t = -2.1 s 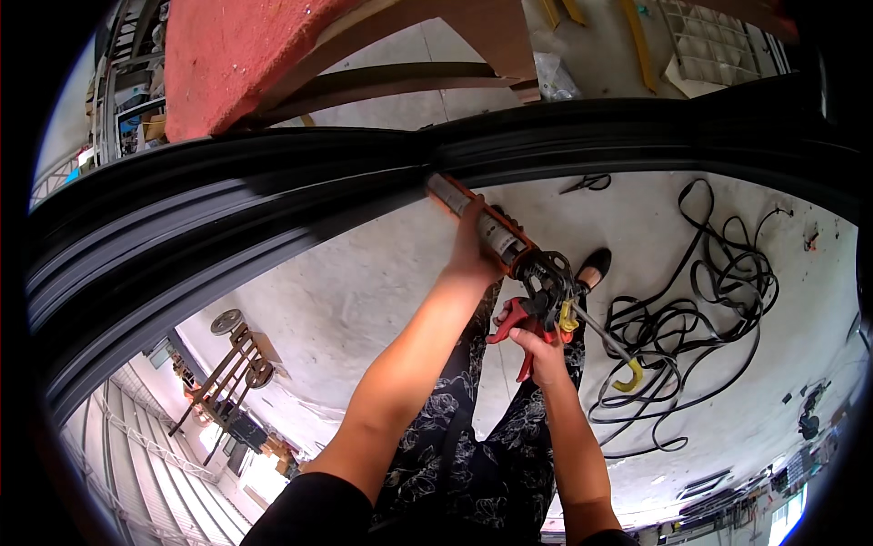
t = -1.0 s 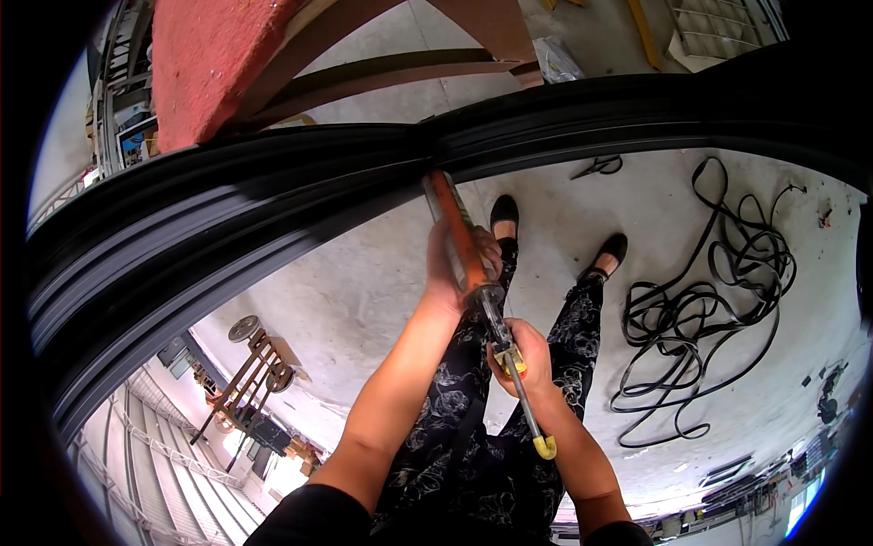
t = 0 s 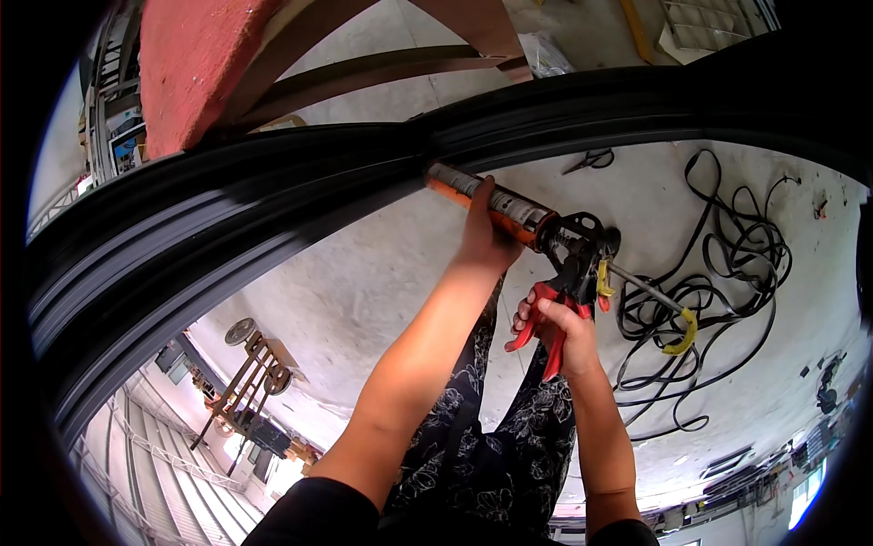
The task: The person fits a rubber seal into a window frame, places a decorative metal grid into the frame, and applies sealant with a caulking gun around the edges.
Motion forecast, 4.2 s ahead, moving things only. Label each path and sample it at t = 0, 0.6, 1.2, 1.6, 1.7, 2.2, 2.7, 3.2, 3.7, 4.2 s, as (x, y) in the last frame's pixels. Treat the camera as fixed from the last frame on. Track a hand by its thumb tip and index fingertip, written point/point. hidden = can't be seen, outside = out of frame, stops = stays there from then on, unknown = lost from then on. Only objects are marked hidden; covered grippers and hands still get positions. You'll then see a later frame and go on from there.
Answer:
orange caulking gun with sealant cartridge: (540, 228) (532, 240) (529, 240) (530, 245) (529, 247) (571, 300) (640, 312) (672, 255) (675, 258) (680, 267)
left hand: (488, 180)/(507, 188) (484, 191)/(505, 200) (485, 190)/(503, 197) (484, 195)/(504, 201) (482, 196)/(507, 204) (533, 218)/(556, 236) (666, 228)/(678, 261) (694, 177)/(704, 215) (697, 177)/(705, 210) (701, 185)/(706, 215)

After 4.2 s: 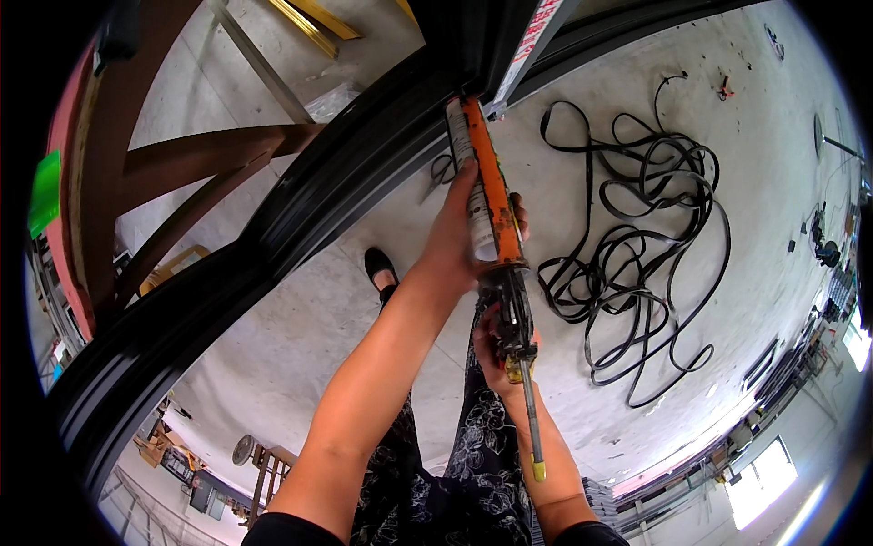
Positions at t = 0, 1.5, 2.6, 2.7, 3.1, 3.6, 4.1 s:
orange caulking gun with sealant cartridge: (501, 259) (448, 257) (438, 265) (435, 276) (425, 301) (421, 236) (414, 208)
left hand: (470, 161)/(505, 186) (437, 159)/(491, 184) (435, 167)/(485, 198) (429, 177)/(481, 207) (401, 190)/(457, 215) (401, 134)/(457, 156) (401, 109)/(455, 134)
right hand: (475, 329)/(492, 312) (431, 338)/(463, 309) (410, 346)/(445, 323) (417, 353)/(442, 330) (424, 360)/(437, 324) (416, 311)/(438, 278) (393, 294)/(423, 268)

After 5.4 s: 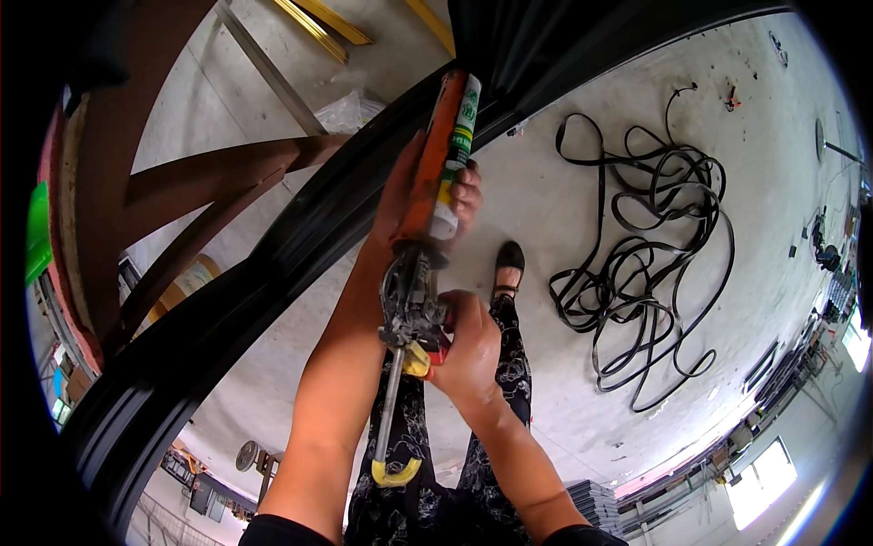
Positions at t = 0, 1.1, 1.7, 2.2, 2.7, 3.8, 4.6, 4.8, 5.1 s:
orange caulking gun with sealant cartridge: (421, 240) (424, 251) (444, 265) (467, 327) (374, 308) (343, 317) (351, 323) (348, 320) (340, 304)
left hand: (420, 136)/(476, 163) (426, 142)/(477, 173) (424, 162)/(481, 187) (394, 280)/(421, 272) (308, 281)/(340, 274) (282, 285)/(322, 279) (290, 290)/(324, 282) (289, 289)/(324, 280) (288, 282)/(318, 274)
right hand: (419, 324)/(443, 308) (387, 339)/(440, 315) (421, 354)/(452, 316) (486, 410)/(468, 373) (406, 388)/(390, 358) (364, 379)/(365, 373) (371, 392)/(373, 383) (370, 388)/(371, 378) (370, 374)/(370, 364)

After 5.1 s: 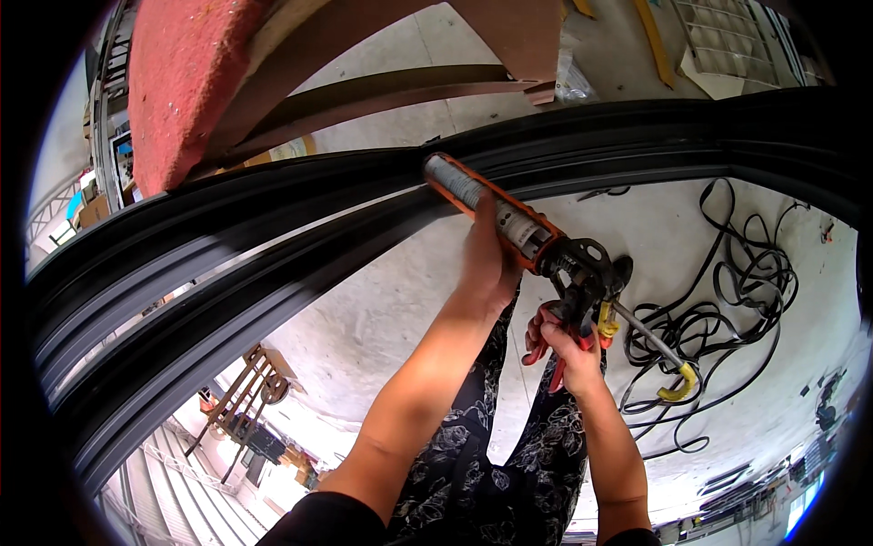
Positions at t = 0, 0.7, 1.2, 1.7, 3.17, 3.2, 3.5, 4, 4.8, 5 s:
orange caulking gun with sealant cartridge: (542, 247) (562, 206) (567, 201) (563, 214) (713, 391) (716, 394) (736, 444) (761, 521) hidden hidden
left hand: (483, 196)/(518, 204) (493, 174)/(528, 167) (497, 168)/(525, 164) (499, 179)/(525, 173) (719, 409)/(696, 380) (721, 420)/(700, 390) (750, 527)/(741, 517) unknown
right hand: (545, 330)/(541, 320) (597, 281)/(594, 286) (594, 270)/(586, 281) (590, 287)/(581, 285) (730, 405)/(695, 412) (729, 406)/(692, 413) (736, 409)/(696, 432) (763, 445)/(701, 470) (755, 496)/(736, 479) unknown

